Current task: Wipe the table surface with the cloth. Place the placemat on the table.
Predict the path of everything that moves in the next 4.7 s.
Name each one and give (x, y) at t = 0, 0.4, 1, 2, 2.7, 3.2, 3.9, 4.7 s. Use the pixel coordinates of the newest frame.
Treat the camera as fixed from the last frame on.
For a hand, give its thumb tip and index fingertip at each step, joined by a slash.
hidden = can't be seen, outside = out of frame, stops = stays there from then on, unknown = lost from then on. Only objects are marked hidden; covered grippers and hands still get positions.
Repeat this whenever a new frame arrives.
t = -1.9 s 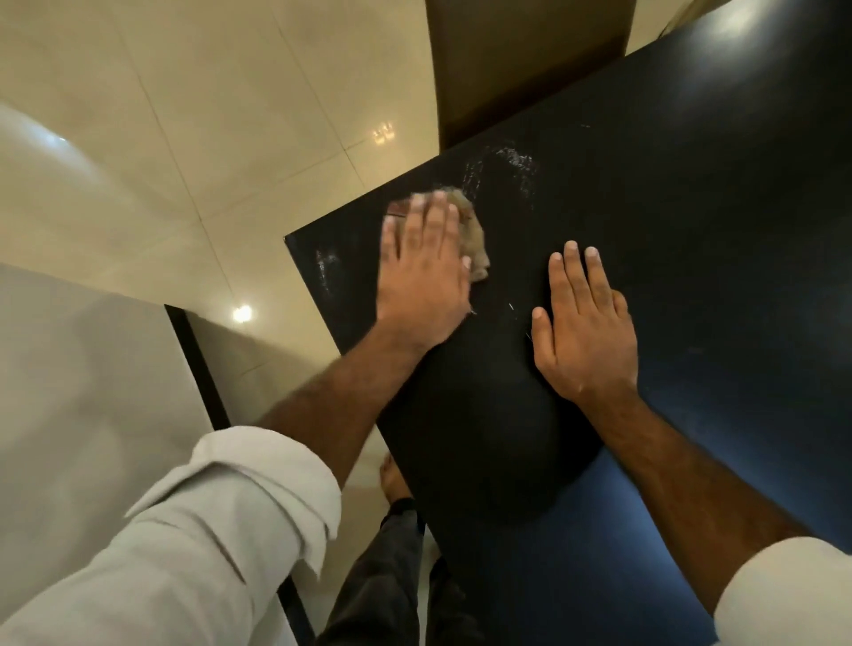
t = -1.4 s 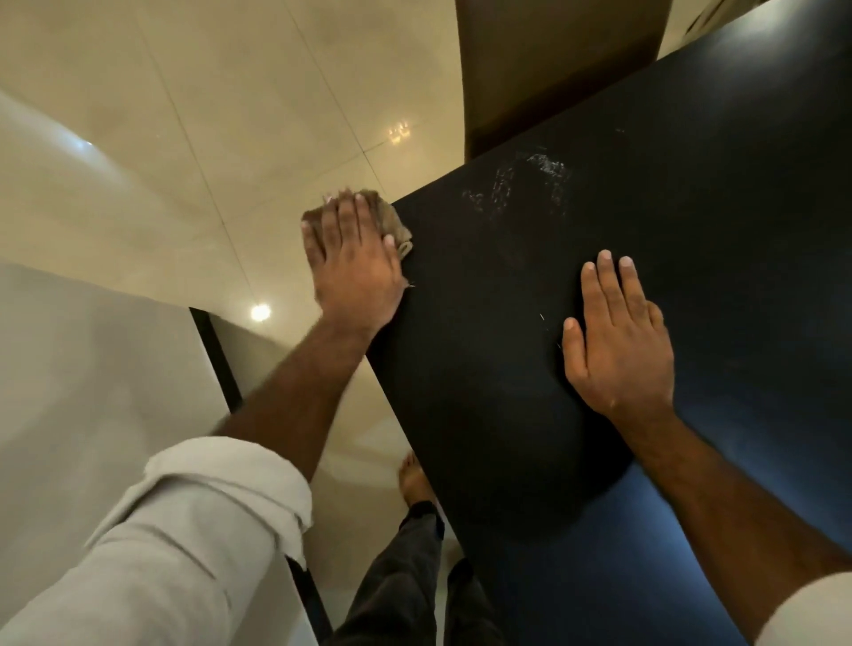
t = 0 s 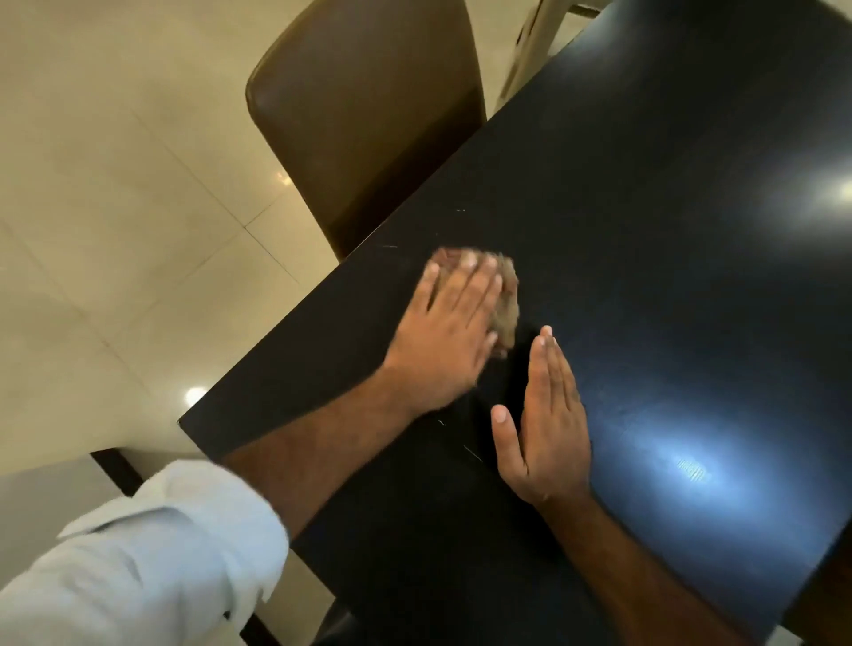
brown cloth: (477, 296) (435, 211) (443, 208) (485, 600) outside outside outside outside
left hand: (490, 335)/(490, 272) (456, 228)/(441, 172) (463, 232)/(452, 179) outside/(504, 576) outside outside outside outside
right hand: (500, 396)/(545, 339) (532, 302)/(570, 262) (584, 291)/(615, 253) (581, 636)/(606, 574) outside outside outside outside

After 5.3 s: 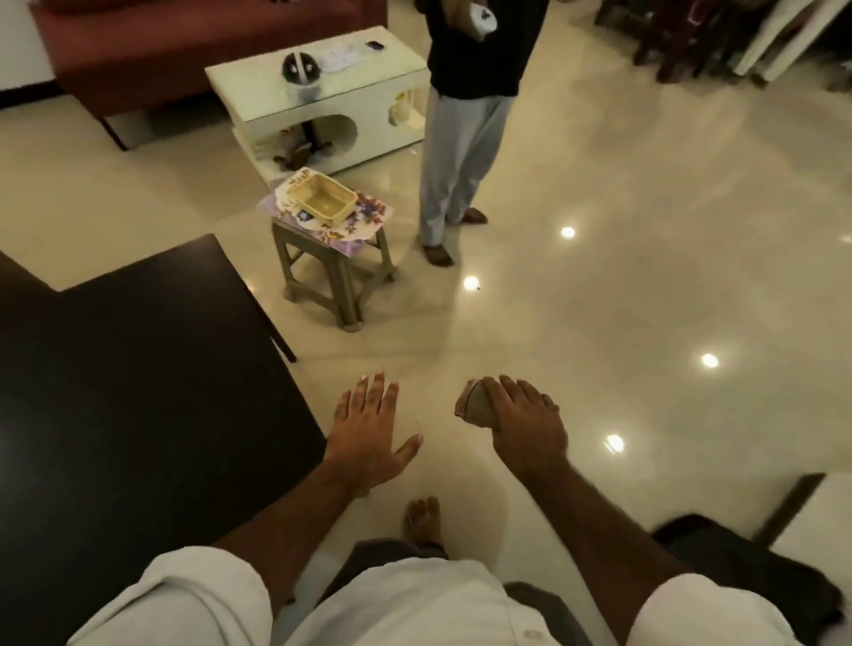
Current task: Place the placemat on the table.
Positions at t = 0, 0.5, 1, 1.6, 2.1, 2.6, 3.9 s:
brown cloth: (478, 402) (421, 248) (354, 187) (319, 178) (315, 190) (307, 160) (288, 167)
yellow plastic basket: (324, 198) (324, 198) (324, 198) (324, 198) (324, 198) (310, 163) (289, 181)
left hand: (420, 434)/(390, 379) (384, 280)/(345, 261) (326, 210)/(294, 210) (297, 207)/(270, 225) (308, 228)/(278, 242) (311, 221)/(283, 235) (282, 193)/(282, 207)
right hand: (500, 429)/(492, 389) (441, 254)/(428, 234) (365, 189)/(357, 173) (325, 175)/(324, 168) (313, 183)/(318, 185) (313, 159)/(327, 170) (357, 191)/(362, 191)

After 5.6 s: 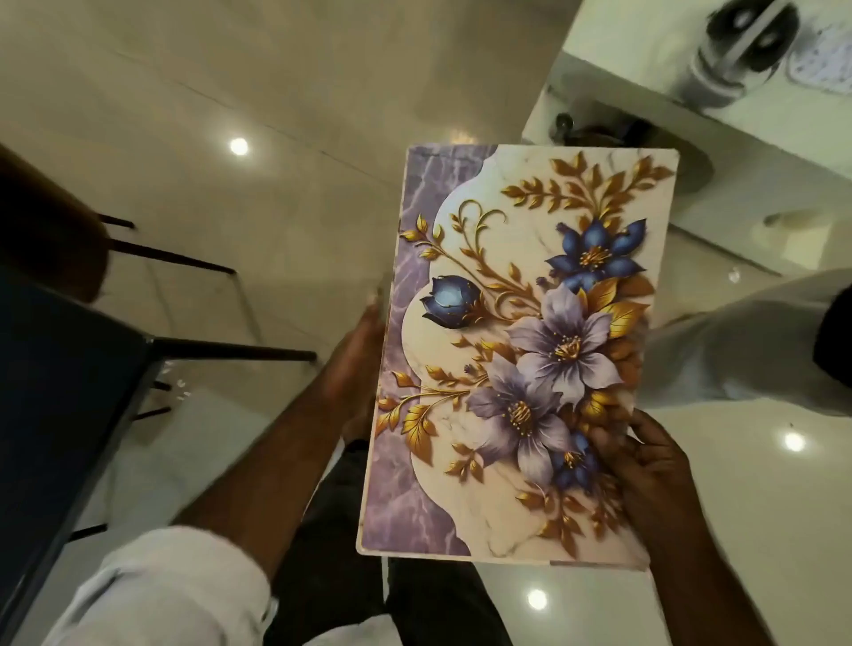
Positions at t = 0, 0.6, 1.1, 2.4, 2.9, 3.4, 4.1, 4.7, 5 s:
floral placemat: (516, 353) outside outside outside outside outside outside outside outside
left hand: (391, 313)/(423, 325) outside outside outside outside outside outside outside outside
right hand: (598, 436)/(593, 409) (65, 399)/(38, 377) outside outside outside outside outside outside outside

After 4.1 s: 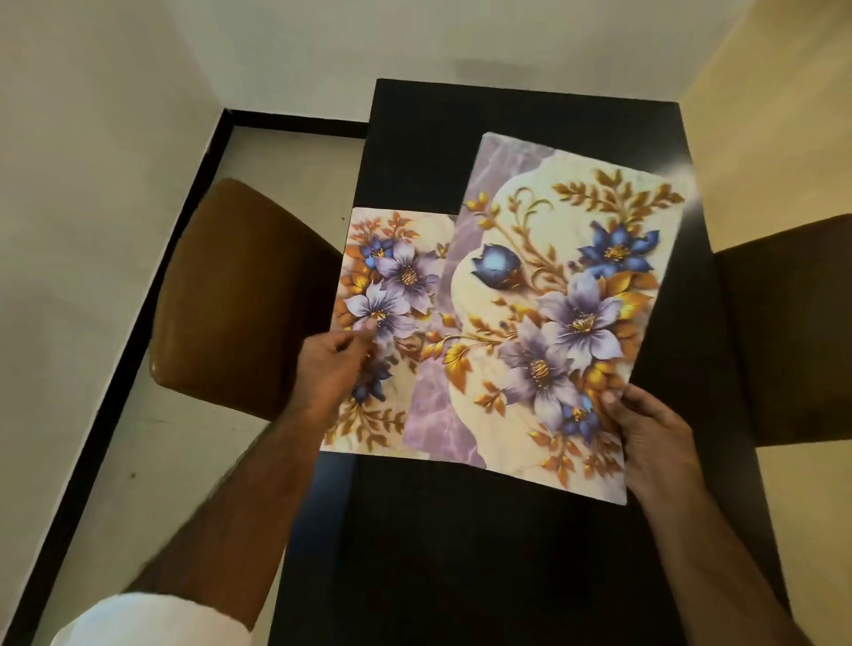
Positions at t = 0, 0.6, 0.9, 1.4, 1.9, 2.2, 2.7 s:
floral placemat: (543, 317) (669, 363) (654, 347) stops
floral placemat: (397, 330) (414, 332) stops
left hand: (371, 327)/(374, 339) (569, 379)/(571, 378) (570, 362)/(562, 363) (569, 362)/(552, 363) (570, 365)/(558, 365) (511, 359)/(509, 356) (332, 355)/(321, 353)
right hand: (600, 400)/(599, 389) (747, 414)/(751, 402) (725, 386)/(732, 381) (732, 385)/(737, 377) (736, 388)/(741, 378) (710, 378)/(718, 375) (490, 370)/(507, 355)

